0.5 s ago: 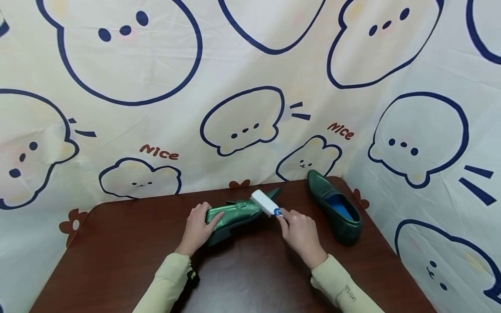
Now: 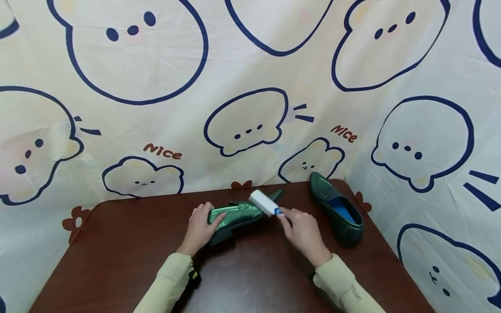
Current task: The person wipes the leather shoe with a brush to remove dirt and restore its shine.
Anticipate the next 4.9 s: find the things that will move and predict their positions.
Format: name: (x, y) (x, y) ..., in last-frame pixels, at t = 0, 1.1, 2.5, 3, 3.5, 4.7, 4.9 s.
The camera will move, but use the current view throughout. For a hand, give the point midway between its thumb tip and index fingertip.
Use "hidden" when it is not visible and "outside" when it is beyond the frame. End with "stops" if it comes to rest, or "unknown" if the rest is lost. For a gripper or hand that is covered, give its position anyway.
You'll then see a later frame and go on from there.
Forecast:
white and blue shoe brush: (268, 205) (267, 206) (267, 211) (287, 204) (271, 212) (272, 213) (284, 206)
right hand: (274, 212) (272, 213) (273, 219) (291, 213) (277, 223) (280, 221) (288, 216)

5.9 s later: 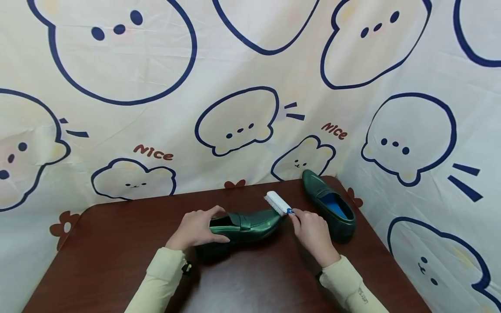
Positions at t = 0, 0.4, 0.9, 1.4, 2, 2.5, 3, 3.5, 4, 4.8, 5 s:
green leather loafer: (239, 229) (237, 218) stops
white and blue shoe brush: (280, 205) (260, 217) (261, 217) (282, 205) (263, 215) (278, 207) (257, 216) (278, 208) (279, 206) (268, 205) (277, 203)
right hand: (285, 215) (265, 226) (265, 225) (283, 214) (268, 222) (280, 215) (262, 224) (280, 216) (279, 215) (270, 214) (278, 212)

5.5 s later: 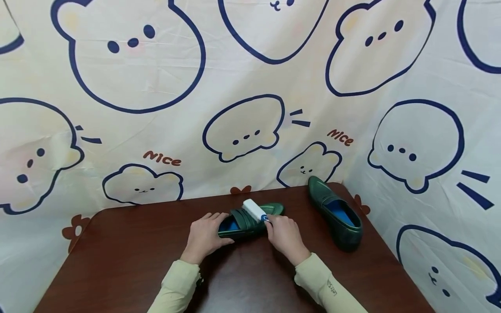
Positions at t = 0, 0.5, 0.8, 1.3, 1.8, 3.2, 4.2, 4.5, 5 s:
white and blue shoe brush: (258, 212) (282, 207) (259, 213) (275, 208) (282, 206) (282, 201) (281, 202) (262, 202) (265, 204)
right hand: (261, 221) (283, 216) (265, 220) (276, 219) (283, 215) (284, 211) (282, 212) (265, 211) (267, 213)

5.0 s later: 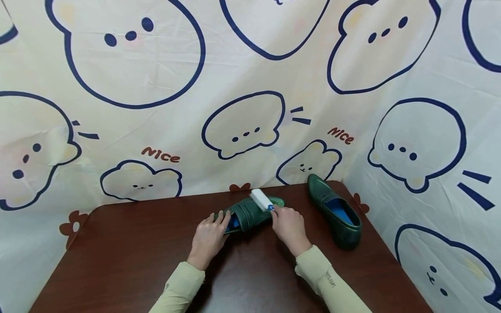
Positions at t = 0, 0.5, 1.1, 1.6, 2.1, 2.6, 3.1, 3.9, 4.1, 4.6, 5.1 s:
green leather loafer: (244, 215) (244, 215) (245, 217) (243, 221) (239, 232) (241, 230) (239, 216) (239, 211) stops
white and blue shoe brush: (264, 202) (282, 201) (281, 201) (272, 197) (265, 204) (268, 204) (260, 204) (219, 226) (226, 222) stops
left hand: (225, 224) (223, 225) (218, 226) (219, 225) (198, 226) (211, 221) (207, 210) (203, 212) stops
right hand: (267, 211) (284, 211) (284, 210) (275, 207) (270, 213) (272, 213) (264, 212) (224, 232) (232, 228) stops

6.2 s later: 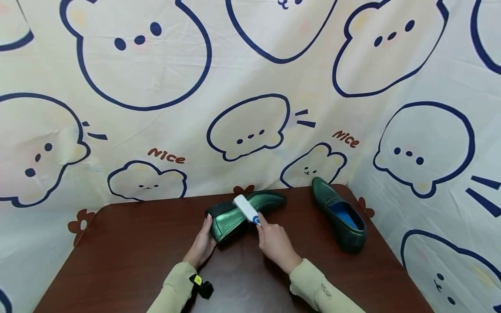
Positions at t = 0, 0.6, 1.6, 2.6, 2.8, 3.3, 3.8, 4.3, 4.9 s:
white and blue shoe brush: (249, 211) (244, 216) (241, 215) (241, 216) (245, 215) (262, 201) (255, 202) (269, 197) (253, 201)
left hand: (206, 213) (213, 215) (212, 214) (213, 215) (212, 215) (212, 214) stops
right hand: (250, 222) (248, 223) (247, 221) (245, 223) (249, 222) (264, 210) (257, 209) (270, 203) (258, 207)

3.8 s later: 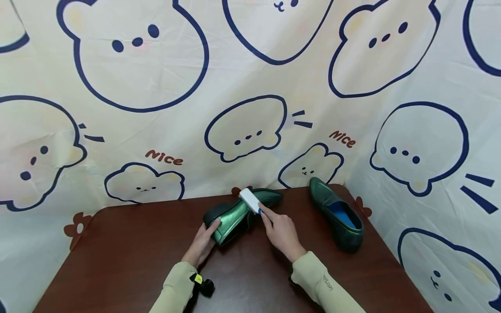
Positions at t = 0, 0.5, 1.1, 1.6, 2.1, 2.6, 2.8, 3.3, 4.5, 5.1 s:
white and blue shoe brush: (253, 203) (267, 197) (252, 201) (269, 194) (252, 200) (260, 198) (272, 195) (261, 198) (262, 196) (283, 198)
right hand: (255, 209) (268, 204) (256, 207) (270, 200) (256, 205) (264, 205) (272, 202) (264, 204) (263, 203) (281, 205)

